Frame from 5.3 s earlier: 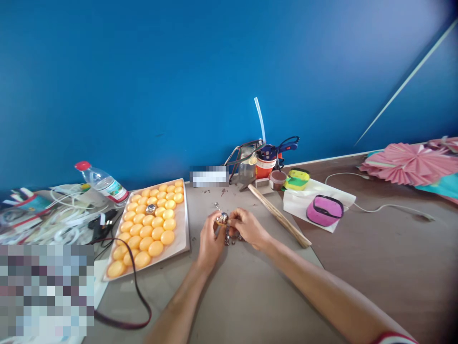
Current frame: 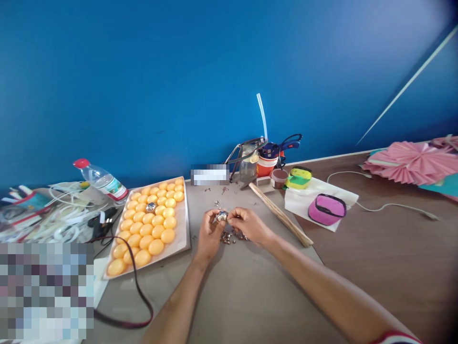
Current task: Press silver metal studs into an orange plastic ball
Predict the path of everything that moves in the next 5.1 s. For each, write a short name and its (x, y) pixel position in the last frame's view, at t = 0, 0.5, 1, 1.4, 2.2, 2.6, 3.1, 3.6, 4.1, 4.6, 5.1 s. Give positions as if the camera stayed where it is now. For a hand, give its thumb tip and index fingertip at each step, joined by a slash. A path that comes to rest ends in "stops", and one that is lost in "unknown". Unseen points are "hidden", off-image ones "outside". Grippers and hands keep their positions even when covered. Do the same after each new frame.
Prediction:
orange plastic ball with silver studs: (221, 217) (222, 217) (220, 215) (215, 215) (213, 213) (213, 212) (214, 214) (219, 215) stops
left hand: (225, 221)/(220, 214) (226, 222)/(222, 213) (220, 219)/(216, 211) (216, 215)/(214, 211) (213, 214)/(211, 210) (213, 214)/(210, 209) (214, 215)/(212, 210) (218, 217)/(216, 210) (220, 218)/(218, 211) (221, 220)/(218, 212) (224, 222)/(219, 213)
right hand: (230, 221)/(229, 222) (230, 220)/(233, 221) (232, 215)/(231, 214) (235, 217)/(229, 217) (228, 232)/(228, 236) (233, 218)/(231, 217) (232, 213)/(231, 212) (230, 215)/(229, 215) (229, 217)/(228, 220) stops

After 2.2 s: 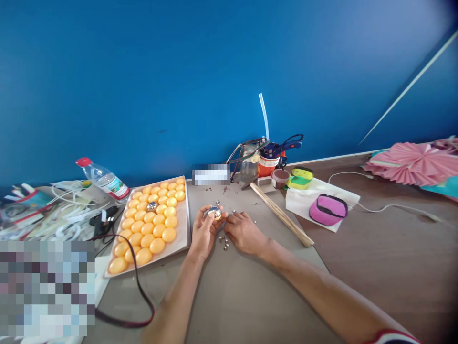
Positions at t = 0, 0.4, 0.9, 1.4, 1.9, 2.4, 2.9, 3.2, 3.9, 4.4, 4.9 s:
orange plastic ball with silver studs: (214, 212) (214, 211) (215, 214) (220, 214) (221, 214) (222, 216) (222, 216) (223, 215) (221, 213) (225, 216) (220, 215)
left hand: (214, 213)/(212, 209) (214, 213)/(212, 209) (215, 215)/(213, 209) (219, 216)/(217, 210) (221, 218)/(219, 210) (222, 219)/(220, 211) (226, 221)/(221, 212) (223, 219)/(220, 211) (220, 218)/(214, 208) (228, 223)/(221, 209) (226, 220)/(218, 208)
right hand: (229, 232)/(229, 236) (234, 217)/(232, 216) (233, 212)/(233, 212) (231, 215)/(231, 215) (230, 217)/(230, 219) (229, 218)/(229, 220) (230, 218)/(232, 219) (230, 215)/(235, 215) (229, 222)/(226, 211) (231, 216)/(228, 209) (239, 209)/(236, 204)

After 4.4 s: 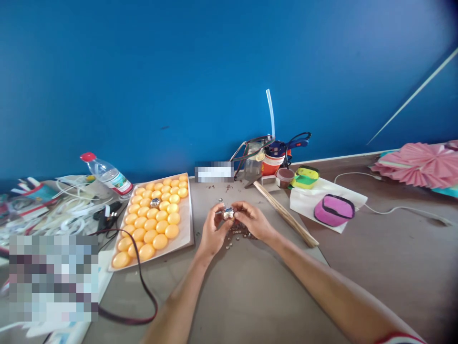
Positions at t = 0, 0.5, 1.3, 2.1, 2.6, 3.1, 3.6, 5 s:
orange plastic ball with silver studs: (228, 214) (223, 213) (217, 211) (219, 211) (224, 212) (224, 213) (225, 214) (215, 208)
silver metal stud: hidden hidden hidden (237, 208) (232, 213) (231, 215) (231, 217) hidden
left hand: (231, 221)/(224, 206) (229, 218)/(221, 206) (224, 215)/(216, 206) (226, 215)/(220, 207) (229, 218)/(223, 208) (228, 218)/(224, 209) (230, 220)/(224, 210) (217, 211)/(216, 206)
right hand: (235, 214)/(231, 207) (242, 207)/(239, 202) (243, 212)/(236, 207) (238, 208)/(238, 209) (234, 214)/(235, 215) (232, 215)/(235, 219) (233, 217)/(235, 217) (232, 222)/(231, 225)

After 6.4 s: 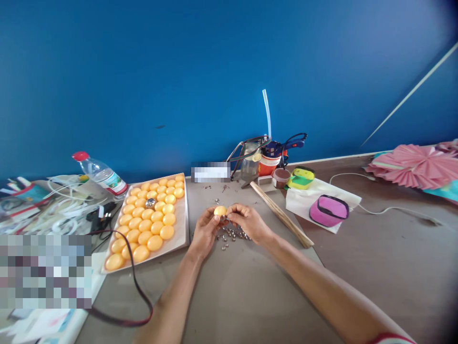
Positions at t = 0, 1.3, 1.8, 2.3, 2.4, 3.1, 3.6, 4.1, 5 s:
orange plastic ball with silver studs: (220, 212) (222, 214) (218, 211) (214, 210) (214, 210) (209, 209) (211, 209) (217, 211) (220, 213)
silver metal stud: hidden hidden hidden hidden hidden hidden (233, 212) (226, 215) (225, 218)
left hand: (219, 216)/(220, 210) (223, 218)/(223, 212) (215, 214)/(218, 204) (214, 213)/(216, 205) (213, 213)/(216, 204) (208, 210)/(212, 208) (208, 210)/(212, 207) (216, 214)/(219, 209) (223, 218)/(220, 210)
right hand: (228, 215)/(228, 217) (229, 217)/(233, 217) (240, 208)/(236, 208) (237, 216)/(234, 217) (237, 216)/(233, 216) (240, 225)/(234, 225) (238, 212)/(235, 214) (230, 215)/(230, 214) (229, 217)/(229, 220)

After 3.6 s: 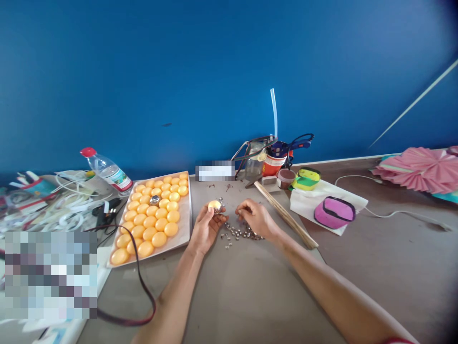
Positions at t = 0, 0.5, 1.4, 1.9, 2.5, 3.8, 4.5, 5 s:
orange plastic ball with silver studs: (215, 207) (222, 210) (224, 211) (226, 214) (218, 207) (214, 208) (222, 210) (224, 212)
left hand: (213, 208)/(217, 206) (221, 212)/(223, 207) (227, 216)/(224, 208) (229, 218)/(225, 209) (216, 210)/(219, 204) (212, 207)/(218, 209) (220, 210)/(225, 210) (223, 213)/(227, 211)
right hand: (242, 211)/(239, 213) (234, 214)/(234, 213) (233, 216)/(233, 219) (233, 216)/(236, 217) (244, 213)/(240, 215) (247, 220)/(247, 223) (236, 213)/(234, 212) (231, 217)/(233, 217)

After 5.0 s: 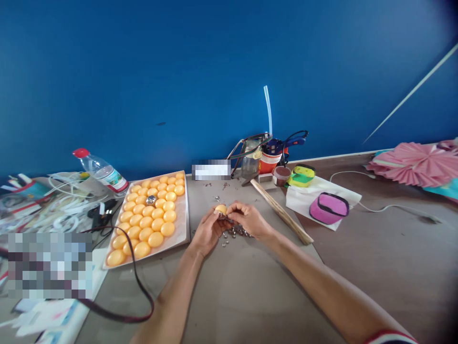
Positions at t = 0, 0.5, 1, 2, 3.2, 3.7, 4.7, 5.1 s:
orange plastic ball with silver studs: (220, 210) (221, 211) (222, 212) (210, 206) (218, 211) (221, 212) (217, 211) (213, 208)
left hand: (220, 211)/(224, 209) (221, 212)/(225, 208) (223, 214)/(225, 208) (212, 208)/(215, 204) (218, 212)/(225, 207) (221, 213)/(227, 210) (218, 212)/(224, 209) (210, 208)/(215, 202)
right hand: (227, 215)/(229, 215) (228, 216)/(229, 216) (229, 216)/(232, 217) (245, 218)/(239, 219) (229, 213)/(230, 212) (227, 217)/(228, 218) (234, 207)/(237, 210) (239, 210)/(237, 209)

